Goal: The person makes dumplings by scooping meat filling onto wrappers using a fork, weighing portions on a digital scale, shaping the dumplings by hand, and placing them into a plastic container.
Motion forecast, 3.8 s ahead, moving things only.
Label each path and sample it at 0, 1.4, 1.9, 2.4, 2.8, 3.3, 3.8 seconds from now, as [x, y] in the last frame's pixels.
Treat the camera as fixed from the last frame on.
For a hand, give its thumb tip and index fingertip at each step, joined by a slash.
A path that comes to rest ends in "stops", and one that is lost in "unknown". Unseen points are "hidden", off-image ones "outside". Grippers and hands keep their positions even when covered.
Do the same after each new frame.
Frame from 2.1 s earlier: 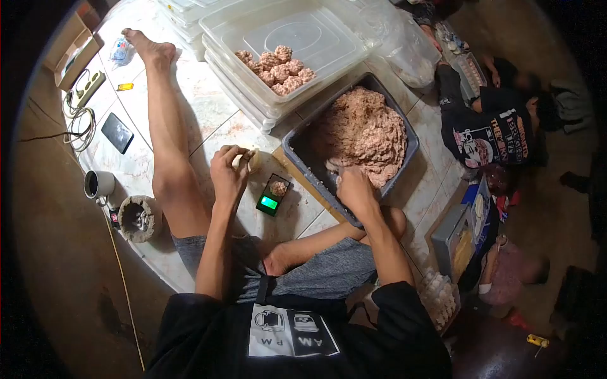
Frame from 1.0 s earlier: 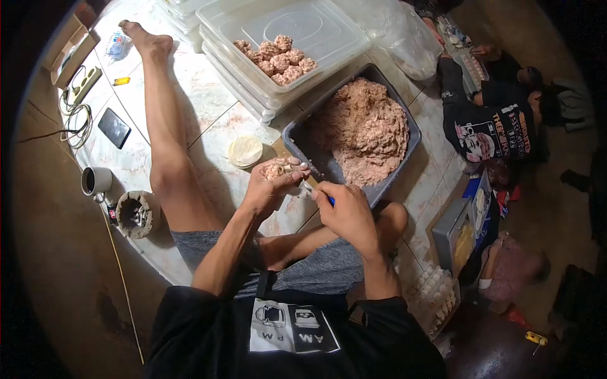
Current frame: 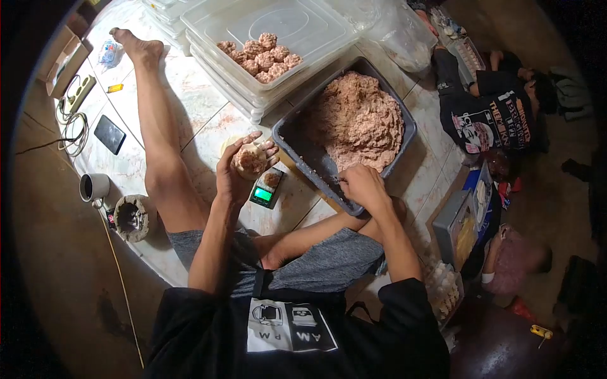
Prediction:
blue-handled fork: [340, 179] [316, 150] [272, 178] [282, 186] [284, 191] [286, 191] [320, 162]
dumpling wrapper with meat filling: [249, 160] [248, 158] [252, 162] [241, 159] [267, 186] [266, 187] [256, 173]
left hand: [235, 139]/[260, 134] [218, 141]/[255, 133] [216, 143]/[264, 138] [207, 134]/[253, 125] [263, 146]/[298, 176] [252, 138]/[294, 172] [218, 134]/[275, 133]
right hand: [347, 183]/[348, 181] [318, 151]/[317, 147] [279, 183]/[282, 182] [286, 189]/[286, 183] [305, 195]/[299, 187] [301, 198]/[298, 191] [308, 171]/[318, 168]

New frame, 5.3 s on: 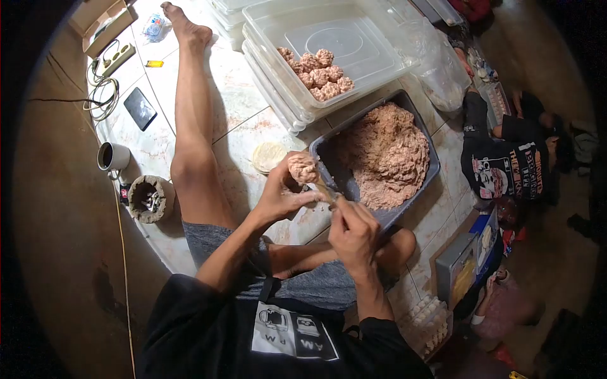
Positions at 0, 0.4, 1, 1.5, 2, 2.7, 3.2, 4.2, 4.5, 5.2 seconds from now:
blue-handled fork: [327, 194] [328, 195] [344, 197] [337, 203] [358, 187] [339, 195] [371, 181] [357, 195] stops
open-topped meat dumpling: [299, 192] [299, 192] [299, 192] [299, 192] [299, 192] [299, 192] [299, 192] [354, 80] [295, 44] [298, 50]
dumpling wrapper with meat filling: [303, 170] [303, 183] [296, 174] [300, 181] [312, 190] [306, 184] [280, 158] [270, 159] [282, 180] [309, 175]
left hand: [324, 195]/[313, 161] [323, 198]/[312, 183] [320, 188]/[309, 171] [325, 196]/[313, 191] [324, 203]/[319, 189] [326, 185]/[314, 176] [303, 164]/[294, 163] [293, 160]/[281, 160] [307, 183]/[293, 183] [314, 189]/[306, 143]
right hand: [340, 209]/[338, 198] [339, 206]/[339, 207] [348, 209]/[346, 210] [347, 209]/[348, 213] [370, 195]/[371, 206] [344, 209]/[346, 218] [376, 190]/[374, 198] [347, 78]/[346, 57] [276, 29]/[300, 42] [312, 191]/[315, 154]

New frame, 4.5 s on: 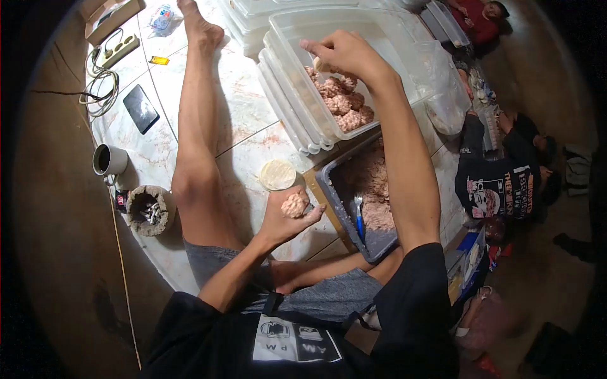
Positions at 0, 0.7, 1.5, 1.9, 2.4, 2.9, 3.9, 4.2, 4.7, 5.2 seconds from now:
blue-handled fork: [359, 216] [359, 216] [359, 216] [359, 216] [359, 216] [359, 216] [359, 189] [362, 182] [337, 218] [331, 218]
dumpling wrapper with meat filling: [295, 204] [324, 202] [304, 215] [306, 211] [315, 143] [327, 59] [335, 68] stops
dumpling wrapper with meat filling: hidden hidden [280, 180] [277, 176] [266, 171] [271, 174] [314, 200] [314, 200] [298, 187] [289, 187]
left hand: [321, 210]/[307, 209] [329, 218]/[323, 170] [284, 174]/[283, 169] [273, 157]/[282, 155] [260, 153]/[267, 148] [270, 159]/[276, 150] [326, 194]/[322, 172] [322, 184]/[322, 169] [317, 188]/[314, 181] [256, 162]/[303, 176]
right hand: [305, 46]/[326, 62] [328, 221]/[337, 186] [312, 251]/[316, 238] [302, 227]/[296, 211] [360, 49]/[371, 61] [328, 53]/[341, 49] [358, 195]/[357, 198] [365, 189]/[363, 192] [344, 221]/[341, 221] [335, 236]/[331, 223]

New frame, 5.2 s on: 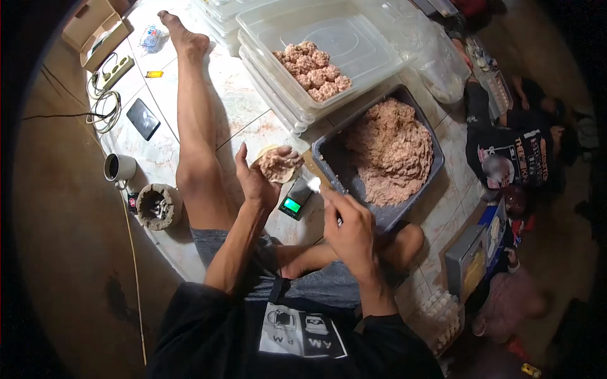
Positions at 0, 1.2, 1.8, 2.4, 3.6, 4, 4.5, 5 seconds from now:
blue-handled fork: [319, 189] [317, 179] [359, 159] [320, 200] [351, 194] [353, 198] [339, 189] [321, 201]
dumpling wrapper with meat filling: [278, 165] [289, 171] [307, 172] [302, 181] [299, 177] [302, 178] [309, 182] [310, 187]
left hand: [244, 146]/[289, 153] [259, 142]/[301, 148] [322, 174]/[314, 164] [330, 201]/[315, 181] [324, 195]/[310, 178] [325, 192]/[310, 182] [324, 193]/[311, 185] [320, 188]/[311, 183]
right hand: [326, 207]/[320, 195] [330, 199]/[330, 181] [356, 177]/[360, 166] [332, 219]/[329, 213] [356, 210]/[354, 200] [361, 207]/[358, 203] [351, 200]/[353, 201] [335, 212]/[337, 214]

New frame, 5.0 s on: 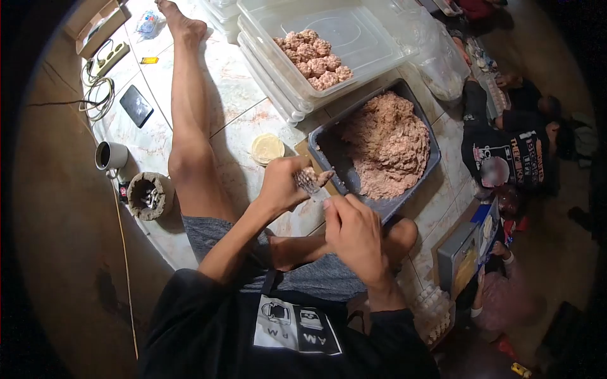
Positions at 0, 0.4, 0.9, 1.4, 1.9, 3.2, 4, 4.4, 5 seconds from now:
blue-handled fork: [318, 192] [351, 176] [386, 191] hidden hidden [365, 185] [348, 181] [317, 184] [328, 179]
dumpling wrapper with meat filling: [305, 178] [292, 167] [307, 180] [299, 180] [299, 180] [299, 180] [299, 180] hidden hidden
dumpling wrapper with meat filling: hidden hidden hidden hidden [260, 146] [295, 163] [279, 157] [279, 163] [310, 166]
left hand: [316, 180]/[307, 173] [313, 170]/[298, 174] [304, 188]/[312, 174] [304, 170]/[298, 152] [262, 130]/[266, 133] [311, 162]/[304, 160] [266, 135]/[294, 141] [256, 141]/[288, 144] [308, 162]/[328, 154]
right hand: [332, 204]/[334, 206] [366, 193]/[364, 191] [390, 202]/[388, 204] [375, 199]/[373, 203] [376, 213]/[375, 210] [370, 196]/[371, 195] [356, 190]/[357, 174] [327, 196]/[326, 190] [309, 193]/[311, 195]

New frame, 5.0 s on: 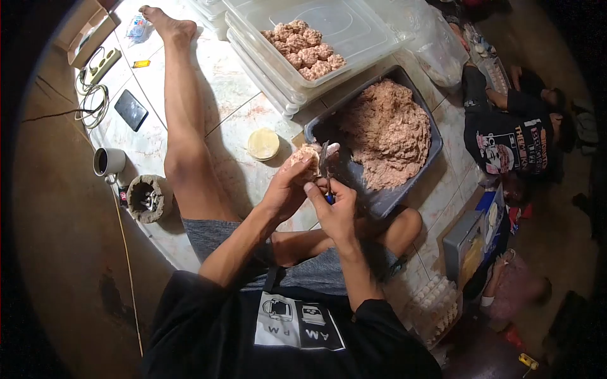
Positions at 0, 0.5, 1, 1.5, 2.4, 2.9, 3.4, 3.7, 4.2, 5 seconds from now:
blue-handled fork: [325, 171] [337, 169] [340, 166] [339, 169] [304, 180] [306, 180] [319, 184] [339, 166] [329, 191] [347, 182]
dumpling wrapper with meat filling: [306, 159] [308, 166] [311, 166] [310, 168] [296, 164] [295, 167] [292, 162] [306, 186] [301, 162] [305, 172]
left hand: [303, 154]/[324, 146] [306, 153]/[324, 156] [310, 158]/[324, 157] [309, 154]/[326, 150] [273, 141]/[307, 152] [271, 140]/[305, 154] [266, 136]/[301, 143] [296, 145]/[322, 155] [314, 171]/[304, 148] [322, 188]/[317, 163]
right hand: [307, 186]/[308, 189] [319, 179]/[324, 179] [323, 178]/[325, 181] [324, 179]/[326, 182] [312, 187]/[316, 197] [311, 185]/[317, 196] [322, 189]/[326, 194] [327, 177]/[328, 177] [329, 194]/[323, 195] [353, 194]/[351, 193]

